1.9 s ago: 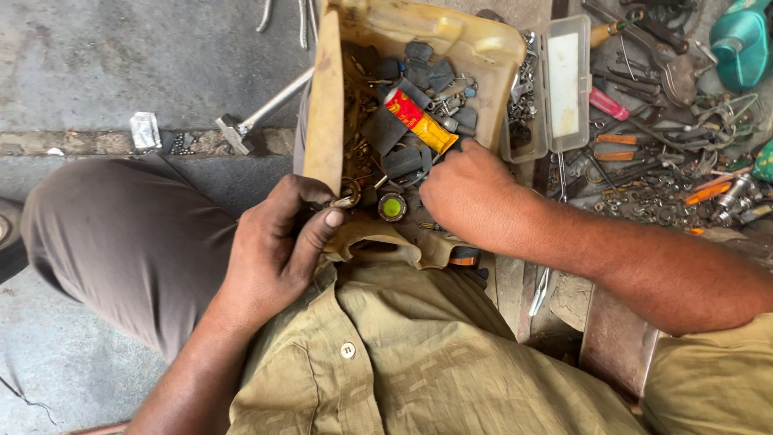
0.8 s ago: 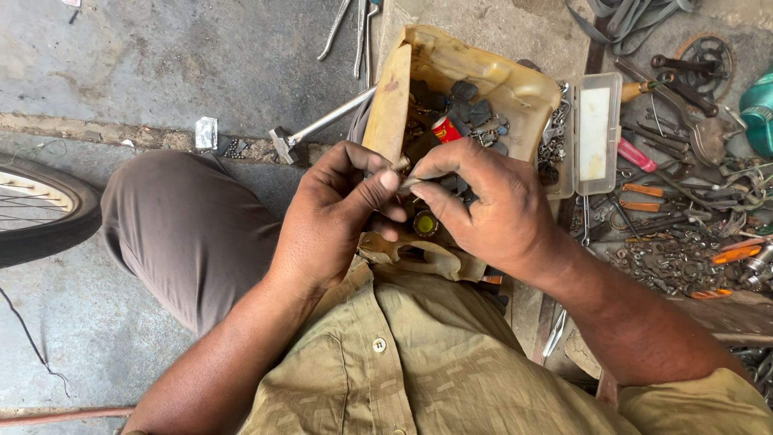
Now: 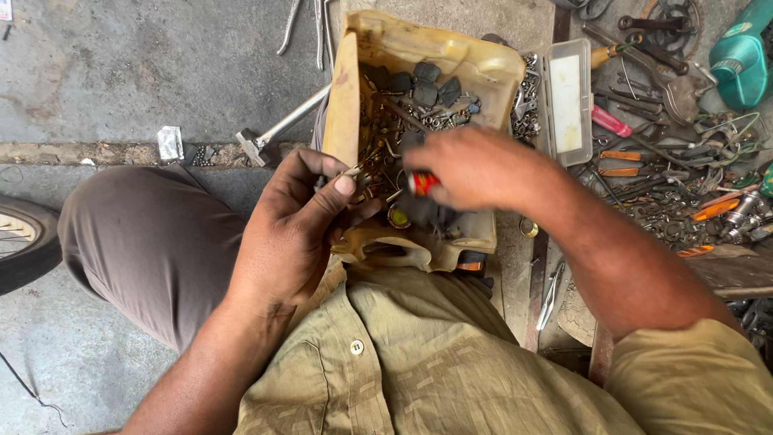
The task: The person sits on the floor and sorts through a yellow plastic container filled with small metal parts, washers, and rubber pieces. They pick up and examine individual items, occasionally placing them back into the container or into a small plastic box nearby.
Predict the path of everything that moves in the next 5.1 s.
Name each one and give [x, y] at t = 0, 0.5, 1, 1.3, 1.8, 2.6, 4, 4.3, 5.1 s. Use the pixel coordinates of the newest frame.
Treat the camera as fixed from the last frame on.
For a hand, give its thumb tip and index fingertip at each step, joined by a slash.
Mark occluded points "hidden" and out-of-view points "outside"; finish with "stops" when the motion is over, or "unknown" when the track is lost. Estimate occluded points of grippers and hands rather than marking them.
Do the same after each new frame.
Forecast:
small metal valve stems: [351, 174] [334, 177] [315, 175] [318, 174] [321, 178] [332, 179] [304, 108] [298, 116] [285, 133]
red and yellow glue tube: [423, 184] [418, 230] [409, 207] stops
dark rubber strip: [423, 210] [424, 246] [420, 237] stops
left hand: [345, 180]/[340, 176] [322, 178]/[322, 175] [303, 176]/[302, 171] [307, 177]/[305, 173] [313, 180]/[309, 177] [333, 185]/[318, 178] [314, 108]/[296, 112] [349, 136]/[332, 119] [302, 130]/[275, 129]
right hand: [438, 199]/[416, 171] [444, 221]/[432, 212] [429, 191]/[401, 179] [412, 190]/[405, 185] [388, 187]/[387, 183] [370, 203]/[364, 186] [468, 98]/[376, 69] [474, 93]/[378, 64] [387, 173]/[386, 159]

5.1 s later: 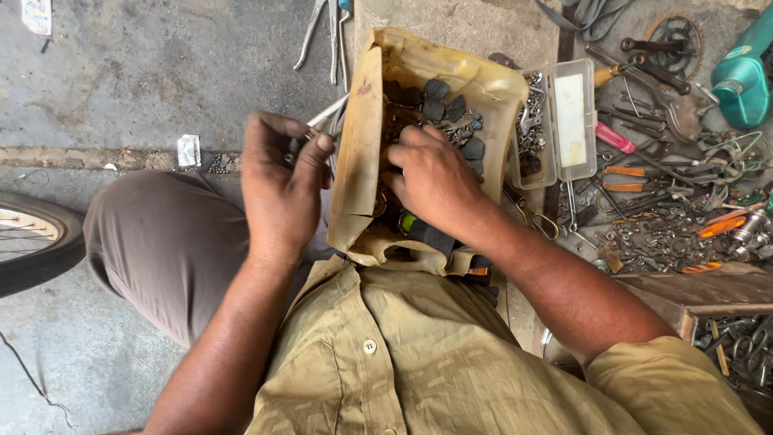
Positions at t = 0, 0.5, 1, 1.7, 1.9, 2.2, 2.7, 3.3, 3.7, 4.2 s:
small metal valve stems: [309, 138] [344, 148] [352, 155] [364, 153] [384, 164] [396, 173] [327, 131] [337, 129] [343, 127] [351, 126]
left hand: [325, 136]/[300, 133] [351, 155]/[325, 149] [364, 164]/[338, 158] [372, 162]/[350, 154] [388, 174]/[362, 162] [400, 188]/[372, 172] [346, 140]/[321, 138] [357, 147]/[340, 126] [358, 145]/[354, 141] [351, 147]/[336, 131]
right hand: [401, 180]/[400, 167] [389, 180]/[395, 172] [404, 160]/[404, 144] [401, 176]/[400, 168] [412, 149]/[410, 166] [406, 142]/[392, 130] [486, 125]/[412, 88] [481, 109]/[391, 86] [495, 92]/[411, 68] [433, 116]/[423, 118]

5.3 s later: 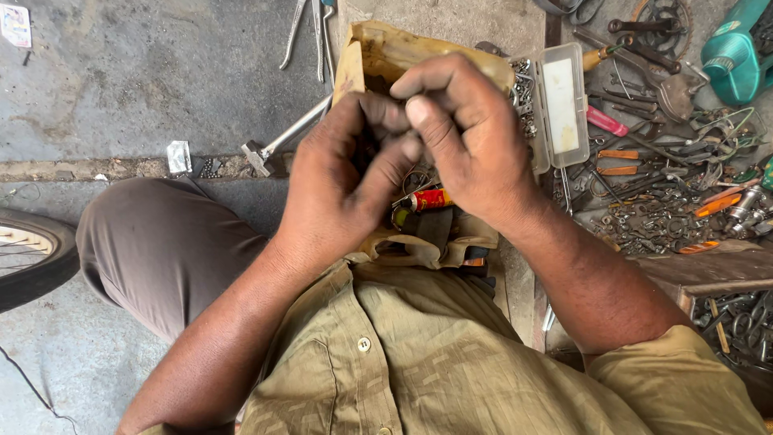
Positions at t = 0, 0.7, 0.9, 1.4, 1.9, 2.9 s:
small metal valve stems: hidden [315, 151] [371, 179] hidden hidden hidden
left hand: [414, 149]/[399, 134] [324, 162]/[321, 159] [373, 186]/[365, 176] [384, 212]/[374, 195] [383, 216]/[374, 198] [379, 212]/[366, 199]
right hand: [413, 100]/[406, 94] [442, 172]/[438, 159] [438, 158]/[441, 148] [456, 115]/[461, 109] [475, 86]/[471, 84] [461, 115]/[452, 118]

